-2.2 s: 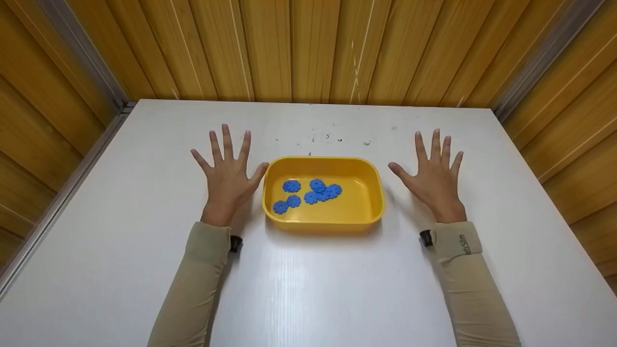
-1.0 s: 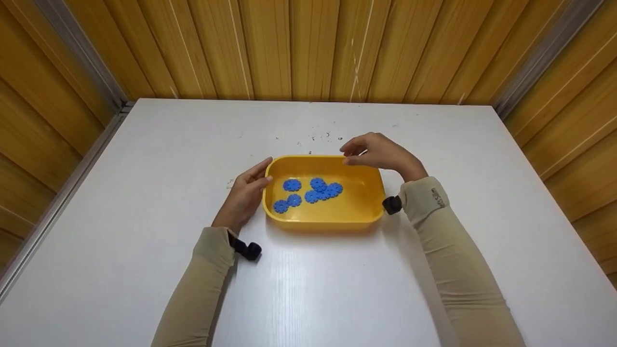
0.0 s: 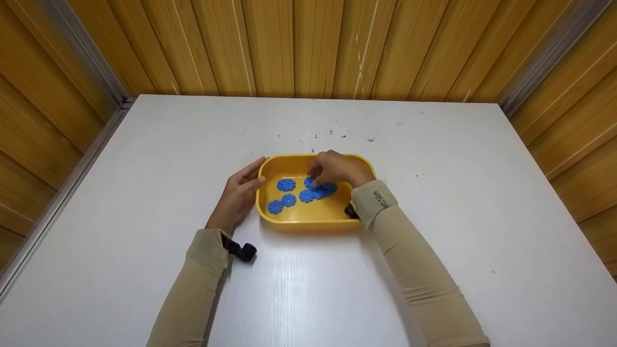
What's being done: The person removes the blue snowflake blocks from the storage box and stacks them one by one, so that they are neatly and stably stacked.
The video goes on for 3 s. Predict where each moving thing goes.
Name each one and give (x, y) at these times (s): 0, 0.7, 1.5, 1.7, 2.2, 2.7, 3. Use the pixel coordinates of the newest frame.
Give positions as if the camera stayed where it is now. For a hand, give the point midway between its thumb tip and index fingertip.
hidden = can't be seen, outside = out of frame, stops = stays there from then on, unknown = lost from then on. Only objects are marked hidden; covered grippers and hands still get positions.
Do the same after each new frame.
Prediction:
blue snowflake block: (310, 182) (310, 186) (314, 189) (317, 190) (324, 183) (337, 172) (350, 166)
right hand: (316, 185) (314, 190) (319, 190) (321, 188) (328, 182) (342, 170) (356, 165)

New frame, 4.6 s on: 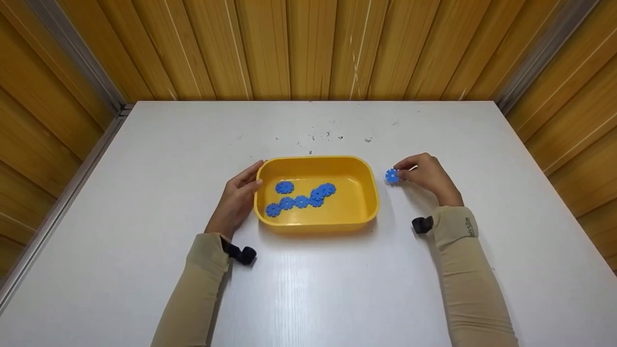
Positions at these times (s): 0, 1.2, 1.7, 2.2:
right hand: (401, 175) (404, 177) (400, 167) (387, 156)

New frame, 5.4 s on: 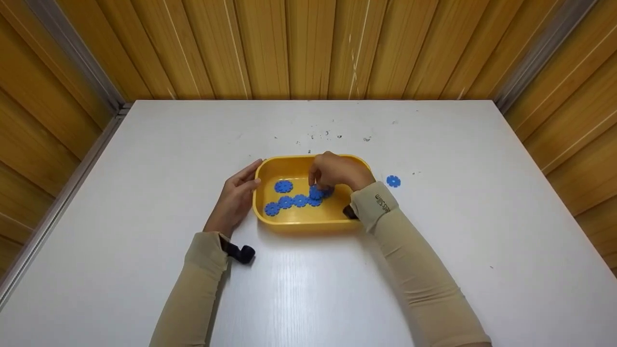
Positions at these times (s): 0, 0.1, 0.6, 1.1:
blue snowflake block: (316, 193) (316, 192) (319, 183) (324, 174)
right hand: (319, 191) (320, 190) (322, 182) (329, 173)

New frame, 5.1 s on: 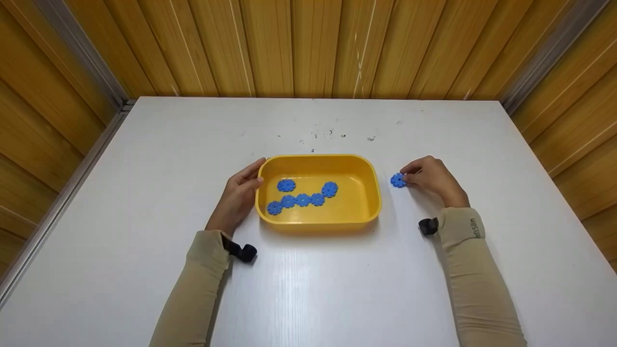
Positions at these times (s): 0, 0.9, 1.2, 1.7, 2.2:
right hand: (408, 180) (407, 180) (406, 179) (402, 171) (386, 162)

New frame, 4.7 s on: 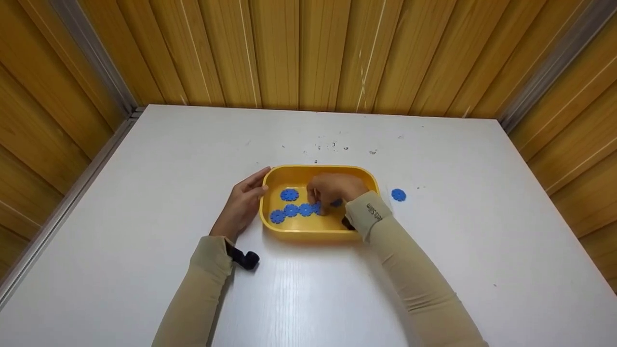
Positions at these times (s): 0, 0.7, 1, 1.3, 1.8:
blue snowflake block: (318, 209) (322, 208) (324, 203) (329, 194) (354, 182)
right hand: (322, 212) (326, 208) (330, 202) (334, 194) (360, 183)

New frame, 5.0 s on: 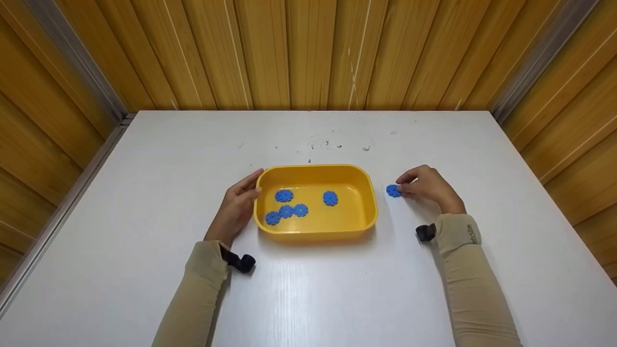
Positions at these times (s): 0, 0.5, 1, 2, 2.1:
right hand: (402, 190) (403, 187) (400, 182) (375, 170) (371, 170)

